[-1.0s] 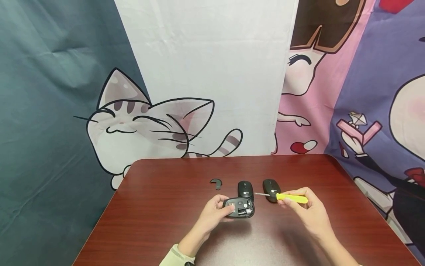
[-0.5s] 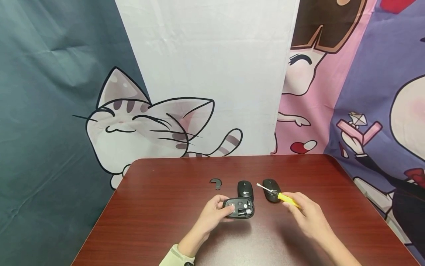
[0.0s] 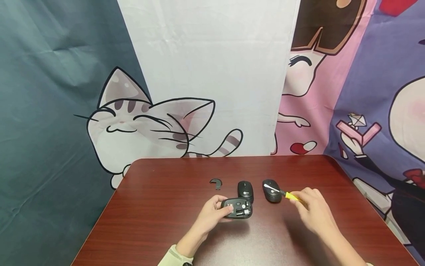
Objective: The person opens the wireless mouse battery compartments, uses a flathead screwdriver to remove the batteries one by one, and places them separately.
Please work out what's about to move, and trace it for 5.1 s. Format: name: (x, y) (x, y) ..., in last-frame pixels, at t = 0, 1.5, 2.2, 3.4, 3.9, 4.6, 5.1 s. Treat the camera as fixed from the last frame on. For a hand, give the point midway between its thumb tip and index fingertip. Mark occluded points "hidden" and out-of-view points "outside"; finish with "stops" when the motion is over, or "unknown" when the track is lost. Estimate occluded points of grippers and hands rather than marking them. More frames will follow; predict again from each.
yellow-handled screwdriver: (288, 195) (295, 198) (298, 200) (295, 198) stops
right hand: (291, 200) (296, 203) (295, 203) (290, 198) (279, 200) (262, 210) (254, 214)

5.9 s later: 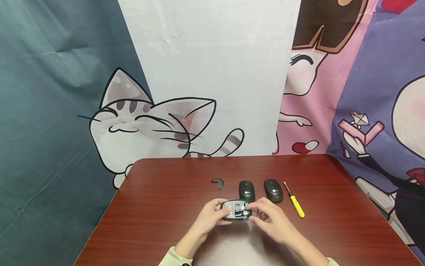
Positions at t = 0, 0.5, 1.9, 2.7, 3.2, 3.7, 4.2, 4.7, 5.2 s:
black wireless mouse: (236, 210) (236, 211) (228, 204) (225, 201) stops
black and silver battery: (242, 214) (243, 213) (241, 201) (235, 186) (232, 180) (233, 177) (230, 179) stops
left hand: (231, 207) (231, 208) (223, 202) (220, 200) stops
right hand: (249, 216) (247, 217) (247, 203) (240, 188) (237, 181) (236, 178) (234, 180) stops

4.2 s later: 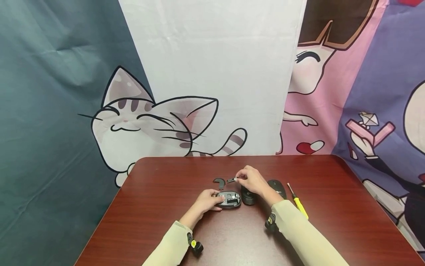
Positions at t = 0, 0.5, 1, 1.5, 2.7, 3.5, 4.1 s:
left hand: (223, 197) (222, 198) (222, 198) (222, 200) (226, 190) (245, 195) (246, 196)
right hand: (236, 181) (235, 182) (236, 183) (237, 185) (242, 178) (251, 194) (251, 196)

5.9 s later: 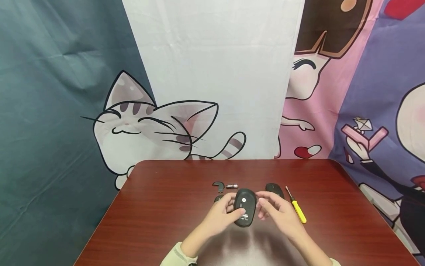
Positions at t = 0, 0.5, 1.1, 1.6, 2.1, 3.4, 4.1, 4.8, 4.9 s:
black wireless mouse: (244, 208) (239, 213) (243, 216) (248, 216) (252, 218) (250, 223) stops
curved black battery cover: (248, 194) (247, 202) (251, 204) (252, 203) (257, 205) (251, 208) (250, 206) stops
left hand: (244, 205) (239, 211) (242, 213) (247, 213) (252, 215) (245, 210) (249, 216) stops
right hand: (258, 199) (283, 204) (292, 208) (269, 208) (259, 212) (252, 216) (253, 211) (256, 202) (255, 202)

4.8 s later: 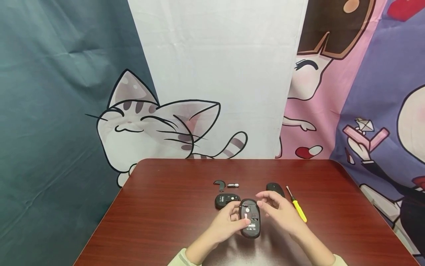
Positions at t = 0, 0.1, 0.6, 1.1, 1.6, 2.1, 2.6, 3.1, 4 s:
curved black battery cover: (250, 204) (250, 204) (251, 203) (250, 201) (250, 197) (250, 186) (248, 182) (247, 182) (245, 182)
right hand: (257, 201) (257, 201) (253, 204) (252, 203) (251, 197) (251, 186) (250, 183) (248, 183) (247, 182)

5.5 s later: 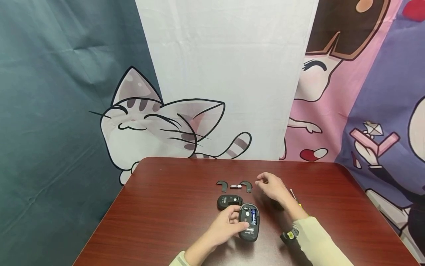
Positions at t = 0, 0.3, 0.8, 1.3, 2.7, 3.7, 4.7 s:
yellow-handled screwdriver: (299, 205) (299, 205) (299, 205) (299, 205) (302, 212) (316, 201) (304, 225)
black wireless mouse: (249, 222) (248, 222) (246, 220) (245, 222) (245, 219) (246, 214) (247, 210)
left hand: (247, 219) (246, 219) (244, 218) (243, 221) (244, 216) (245, 212) (245, 207)
right hand: (258, 182) (269, 185) (285, 190) (297, 199) (302, 216) (313, 194) (290, 211)

